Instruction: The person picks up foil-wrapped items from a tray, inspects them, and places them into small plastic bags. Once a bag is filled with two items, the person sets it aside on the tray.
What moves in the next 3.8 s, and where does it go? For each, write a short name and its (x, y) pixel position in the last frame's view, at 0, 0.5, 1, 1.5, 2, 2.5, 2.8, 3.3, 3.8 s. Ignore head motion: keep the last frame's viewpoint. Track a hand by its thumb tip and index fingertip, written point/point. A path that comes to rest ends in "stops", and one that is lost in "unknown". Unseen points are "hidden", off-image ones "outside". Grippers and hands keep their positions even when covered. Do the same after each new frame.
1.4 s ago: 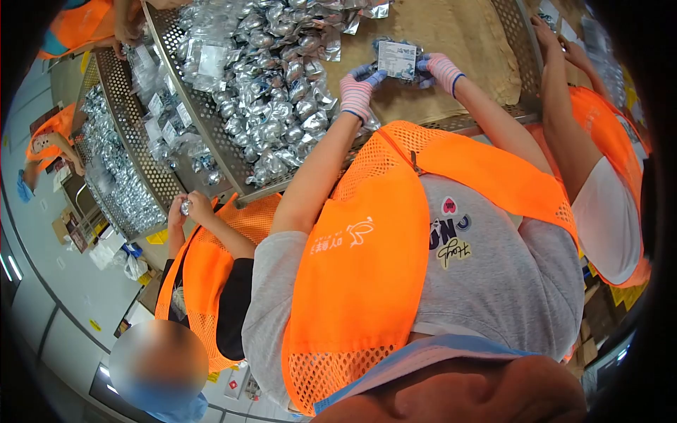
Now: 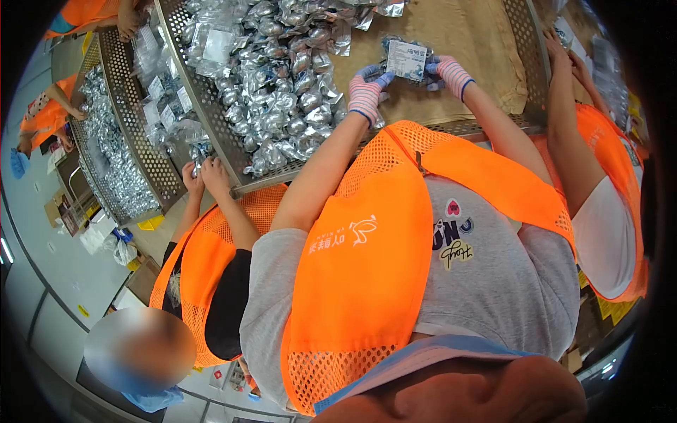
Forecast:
filled plastic bag with white label: (406, 60) (408, 58) (436, 31) outside stops
empty clear plastic bag with white label: (217, 47) (217, 47) (217, 47) (217, 47) (216, 40) (208, 30) (172, 48) (172, 23) (380, 26)
left hand: (389, 75)/(377, 68) (401, 73)/(385, 61) (401, 73)/(398, 60) (353, 87)/(350, 73) (226, 67)/(218, 64) (214, 60)/(204, 59) (156, 63)/(149, 69) (155, 68)/(150, 64) (321, 31)/(339, 19)
right hand: (423, 66)/(419, 64) (425, 61)/(426, 65) (434, 63)/(429, 22) outside (411, 13)/(413, 5) (410, 38)/(411, 30) (410, 37)/(410, 31) (403, 29)/(401, 19) (423, 42)/(417, 42)

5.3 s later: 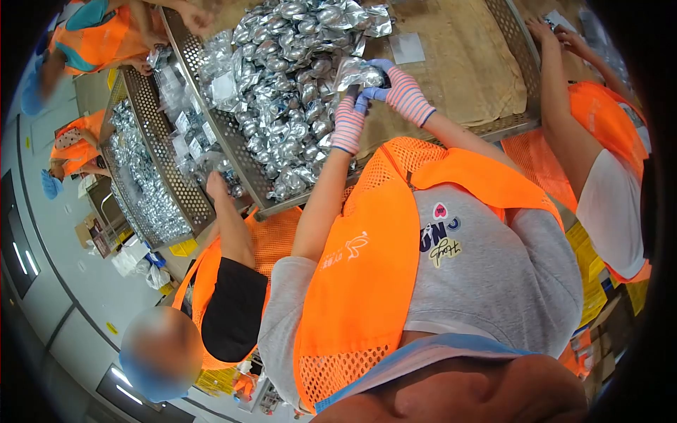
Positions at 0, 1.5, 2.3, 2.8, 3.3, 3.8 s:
silver foil-wrapped item: (360, 75) (402, 87) (412, 87) (414, 101) (403, 93) (399, 93)
left hand: (365, 94)/(367, 93) (395, 97)/(388, 83) (411, 93)/(409, 81) (410, 114)/(408, 106) (404, 105)/(403, 95) (396, 109)/(393, 96)
right hand: (364, 91)/(370, 63) (395, 102)/(395, 79) (418, 97)/(419, 78) (423, 97)/(422, 86) (413, 89)/(414, 78) (409, 93)/(417, 81)

